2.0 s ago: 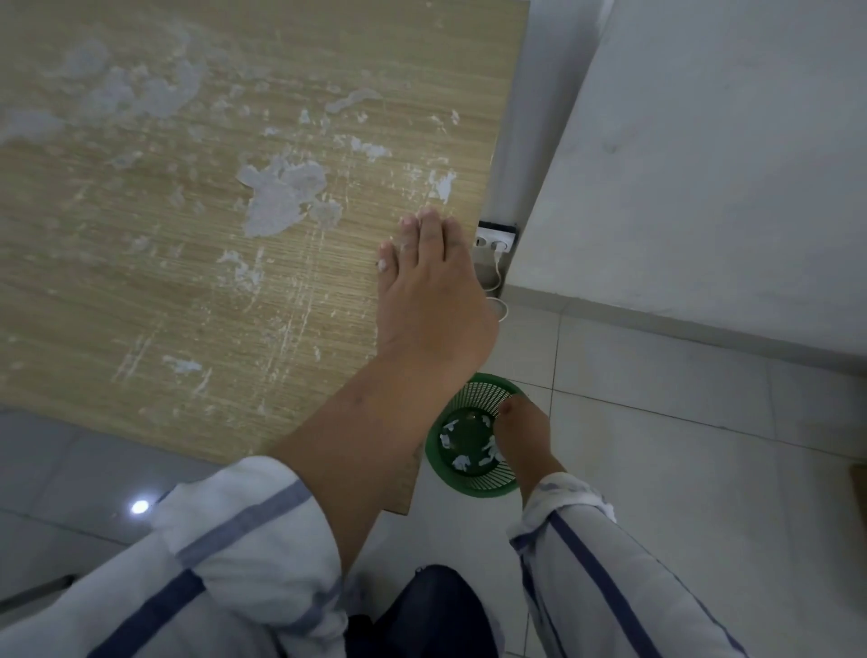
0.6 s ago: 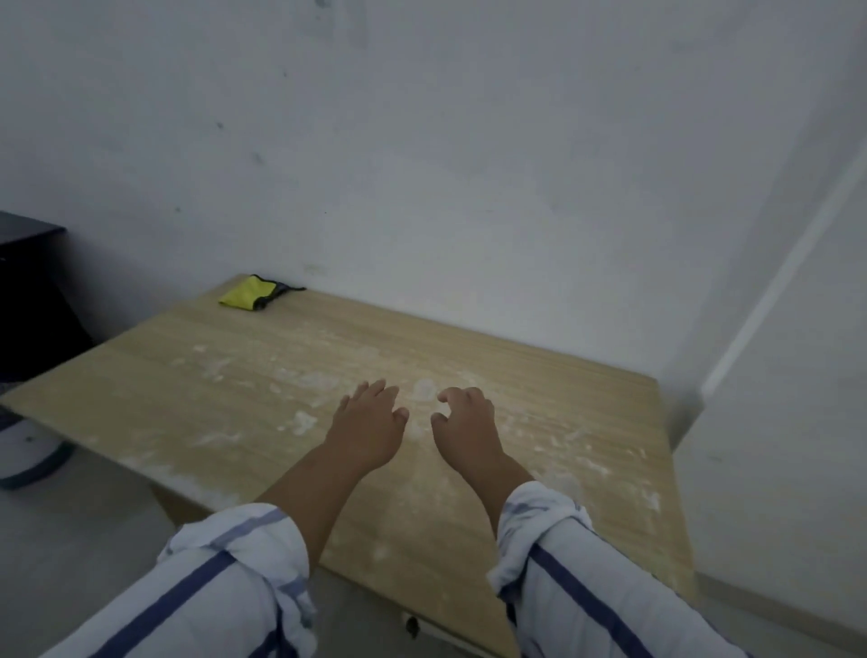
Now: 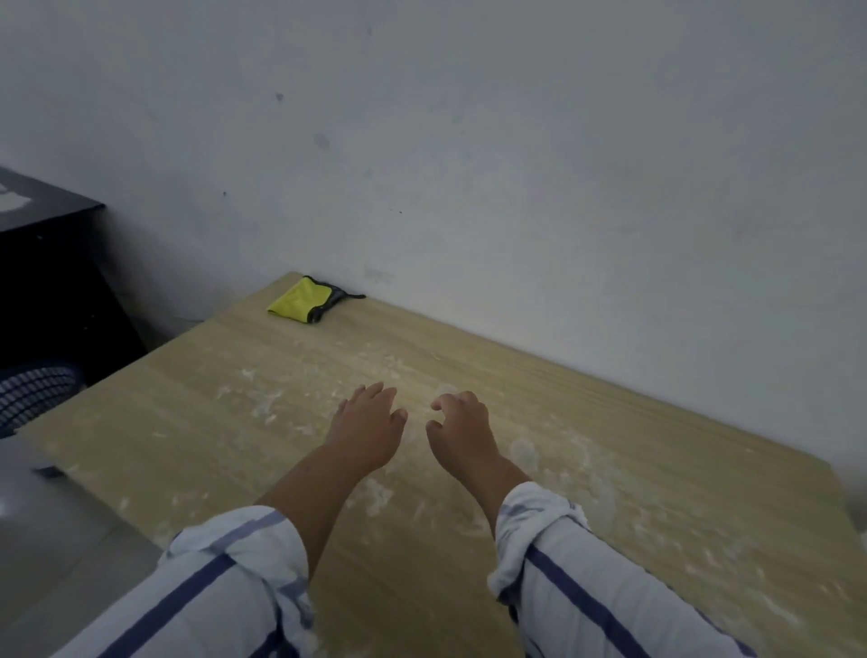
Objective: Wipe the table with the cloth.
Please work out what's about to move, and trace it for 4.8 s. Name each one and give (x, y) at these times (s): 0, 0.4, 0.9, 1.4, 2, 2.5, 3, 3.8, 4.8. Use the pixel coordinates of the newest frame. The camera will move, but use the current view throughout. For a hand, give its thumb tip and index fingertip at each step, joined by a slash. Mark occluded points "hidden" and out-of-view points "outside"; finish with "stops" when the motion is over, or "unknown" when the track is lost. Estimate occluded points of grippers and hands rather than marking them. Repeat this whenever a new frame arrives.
yellow cloth with dark trim: (308, 300) (308, 300) (308, 300) (315, 308) (322, 374) (308, 400) (281, 392) (231, 385) (227, 412)
left hand: (401, 405)/(392, 382) (326, 362)/(322, 350) (260, 342)/(256, 326) (264, 336)/(259, 322) (276, 370)/(288, 357) (272, 405)/(284, 387) (287, 412)/(292, 389) (233, 395)/(244, 388) (207, 435)/(227, 420)
right hand: (435, 422)/(434, 407) (346, 369)/(349, 359) (298, 324)/(302, 315) (315, 322)/(315, 318) (273, 389)/(308, 368) (279, 412)/(297, 398) (321, 427)/(341, 406) (271, 401)/(293, 386) (291, 401)/(316, 398)

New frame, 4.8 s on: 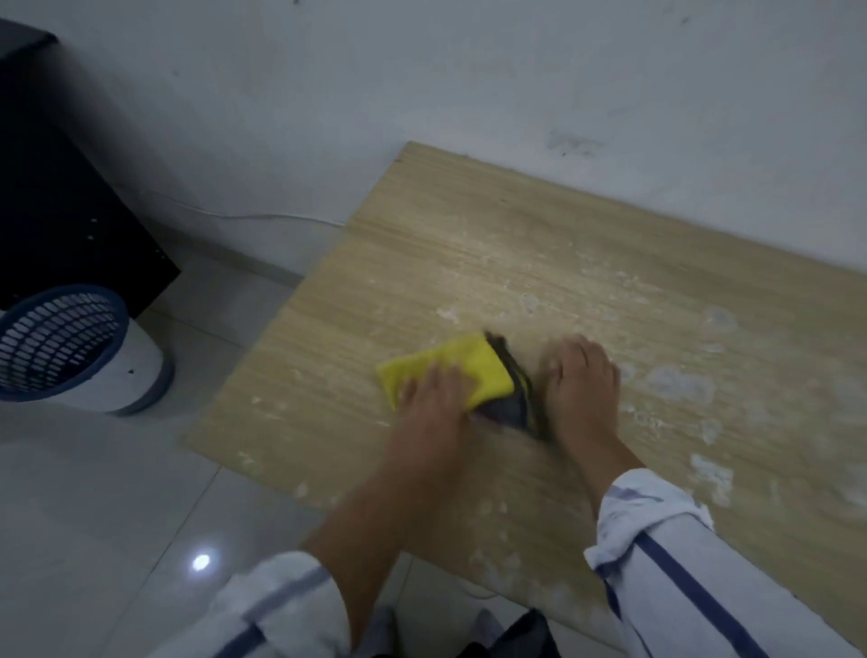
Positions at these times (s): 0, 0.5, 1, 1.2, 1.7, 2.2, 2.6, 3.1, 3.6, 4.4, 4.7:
yellow cloth with dark trim: (458, 379) (538, 384) (498, 427) (497, 438) (565, 460) (635, 490) (639, 476) (498, 409) (360, 341) (484, 336) (339, 274)
left hand: (459, 420)/(459, 388) (554, 414)/(548, 377) (500, 455)/(501, 420) (501, 468)/(519, 430) (561, 482)/(556, 427) (641, 518)/(643, 474) (667, 512)/(655, 456) (506, 447)/(499, 406) (356, 361)/(349, 317) (494, 361)/(490, 321) (366, 284)/(342, 268)
right hand: (556, 359)/(563, 345) (581, 394)/(596, 368) (605, 407)/(602, 379) (623, 425)/(614, 398) (671, 457)/(663, 430) (723, 482)/(717, 455) (667, 469)/(668, 442) (540, 422)/(553, 391) (516, 392)/(520, 378) (521, 394)/(521, 390) (532, 351)/(532, 339)

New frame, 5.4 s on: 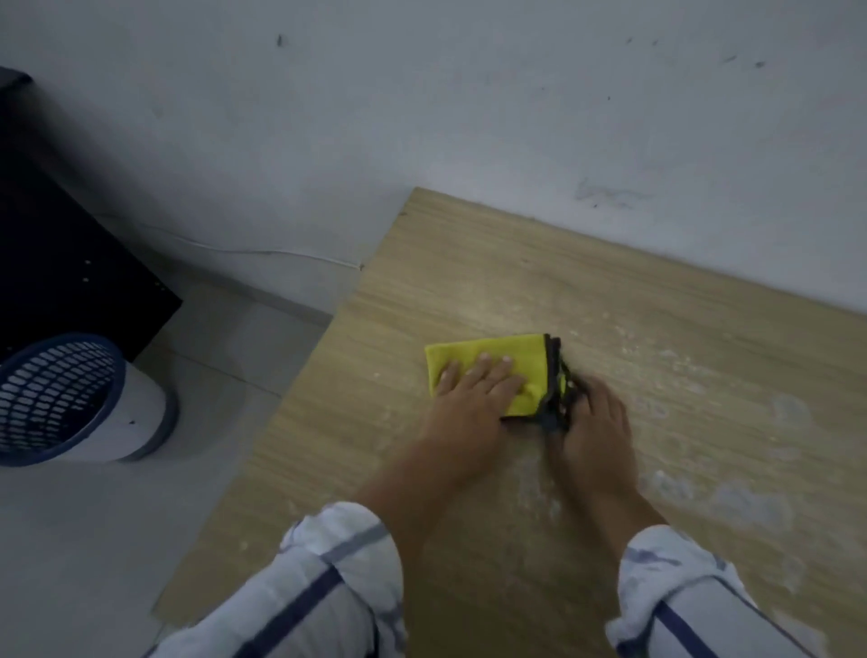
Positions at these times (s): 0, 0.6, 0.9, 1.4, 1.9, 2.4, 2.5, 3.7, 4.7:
yellow cloth with dark trim: (499, 377) (530, 308) (483, 236) (526, 308) (613, 329) (788, 392) (859, 437) (748, 533) (710, 644)
left hand: (500, 407)/(521, 373) (523, 329)/(540, 294) (493, 272)/(488, 237) (521, 306)/(509, 287) (518, 334)/(493, 300) (570, 350)/(551, 308) (573, 350)/(557, 309) (633, 485)/(617, 431) (532, 572)/(519, 502)
right hand: (553, 408)/(567, 392) (591, 404)/(591, 398) (591, 400)/(591, 393) (573, 333)/(569, 319) (601, 338)/(617, 321) (779, 406)/(789, 403) (860, 453)/(864, 457) (746, 548)/(747, 514) outside

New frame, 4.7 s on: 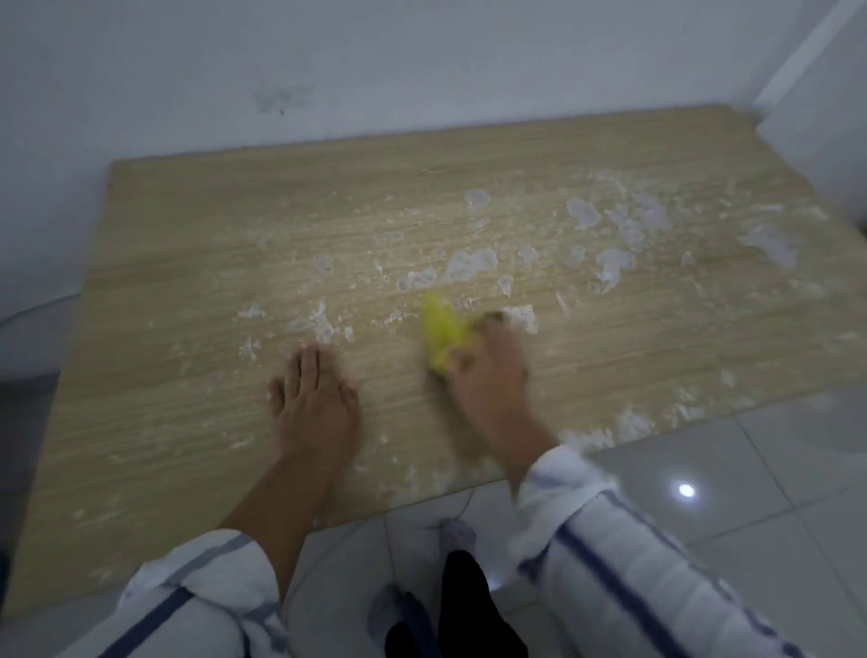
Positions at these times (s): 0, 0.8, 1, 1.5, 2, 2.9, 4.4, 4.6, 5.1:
yellow cloth with dark trim: (455, 336) (624, 335) (652, 291) (706, 269) (781, 270) (661, 197) (651, 135) (694, 128) (786, 164)
left hand: (346, 377)/(318, 342) (448, 355)/(425, 320) (513, 336)/(490, 301) (580, 305)/(552, 277) (585, 296)/(557, 269) (505, 241)/(479, 218) (566, 181)/(526, 173) (602, 184)/(560, 178) (633, 196)/(602, 180)
right hand: (469, 340)/(477, 334) (605, 351)/(609, 327) (638, 297)/(648, 282) (693, 277)/(698, 263) (768, 278)/(771, 263) (654, 196)/(654, 194) (641, 140)/(649, 130) (690, 136)/(699, 136) (770, 173)/(779, 175)

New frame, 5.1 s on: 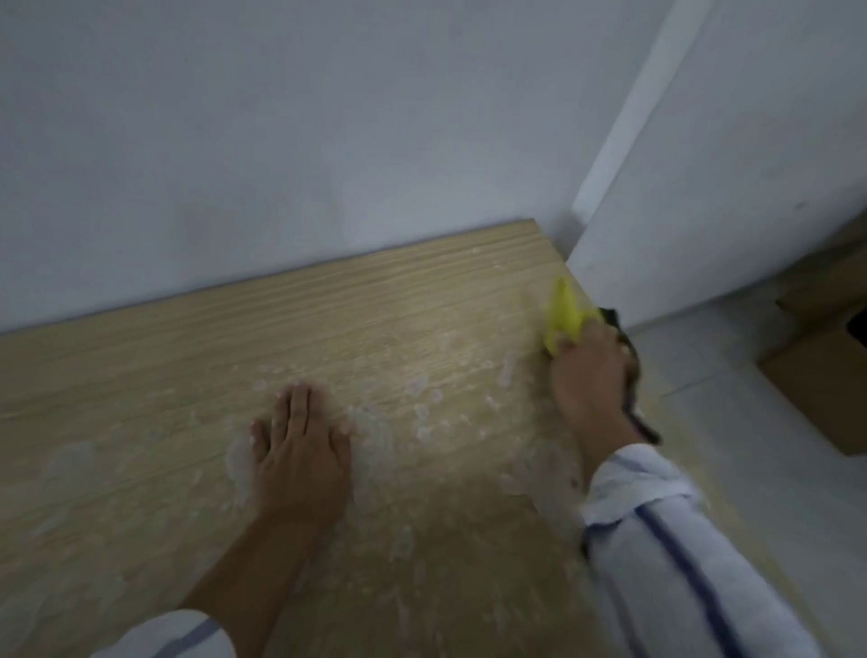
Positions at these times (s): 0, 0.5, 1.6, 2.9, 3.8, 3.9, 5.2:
yellow cloth with dark trim: (583, 327) (606, 386) (694, 610) (575, 591) (574, 490) (593, 429) (425, 559)
left hand: (336, 422)/(309, 383) (326, 487)/(301, 437) outside/(274, 631) (468, 640)/(432, 556) (512, 482)/(475, 435) (502, 466)/(466, 425) (392, 573)/(362, 527)
right hand: (561, 343)/(579, 338) (594, 401)/(608, 401) (665, 611)/(683, 598) (584, 625)/(583, 556) (588, 524)/(556, 463) (605, 453)/(588, 408) (403, 642)/(381, 553)

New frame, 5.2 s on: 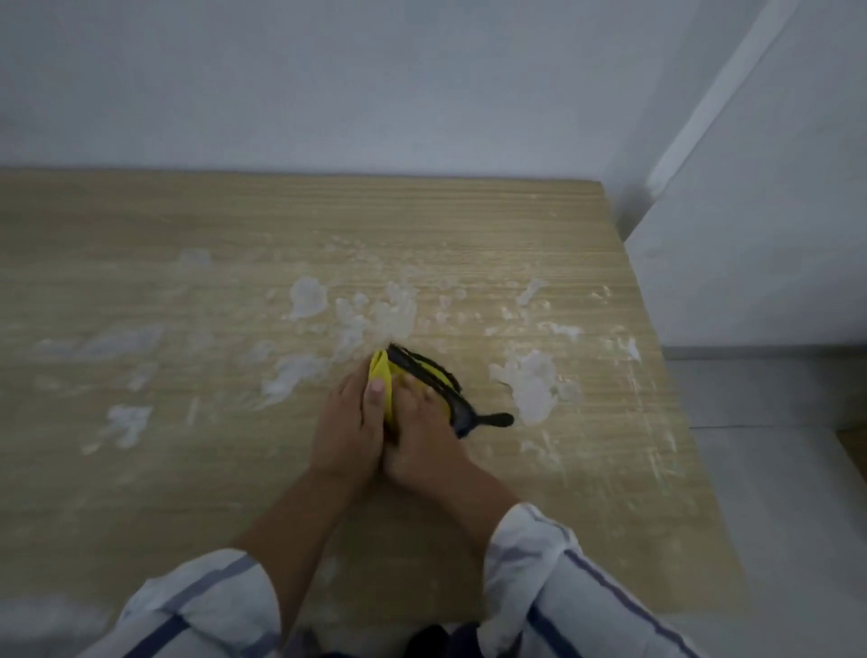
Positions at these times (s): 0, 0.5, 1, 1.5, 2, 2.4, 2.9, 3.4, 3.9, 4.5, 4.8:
yellow cloth with dark trim: (412, 387) (362, 417) (167, 461) (45, 483) outside outside outside outside outside outside outside
left hand: (384, 374)/(373, 351) (378, 438)/(377, 388) (178, 491)/(190, 458) (32, 522)/(45, 519) outside outside outside outside outside outside outside
right hand: (378, 431)/(382, 377) (413, 409)/(412, 377) (214, 433)/(223, 391) (121, 449)/(135, 402) (96, 424)/(111, 384) (34, 398)/(74, 363) outside outside outside outside outside

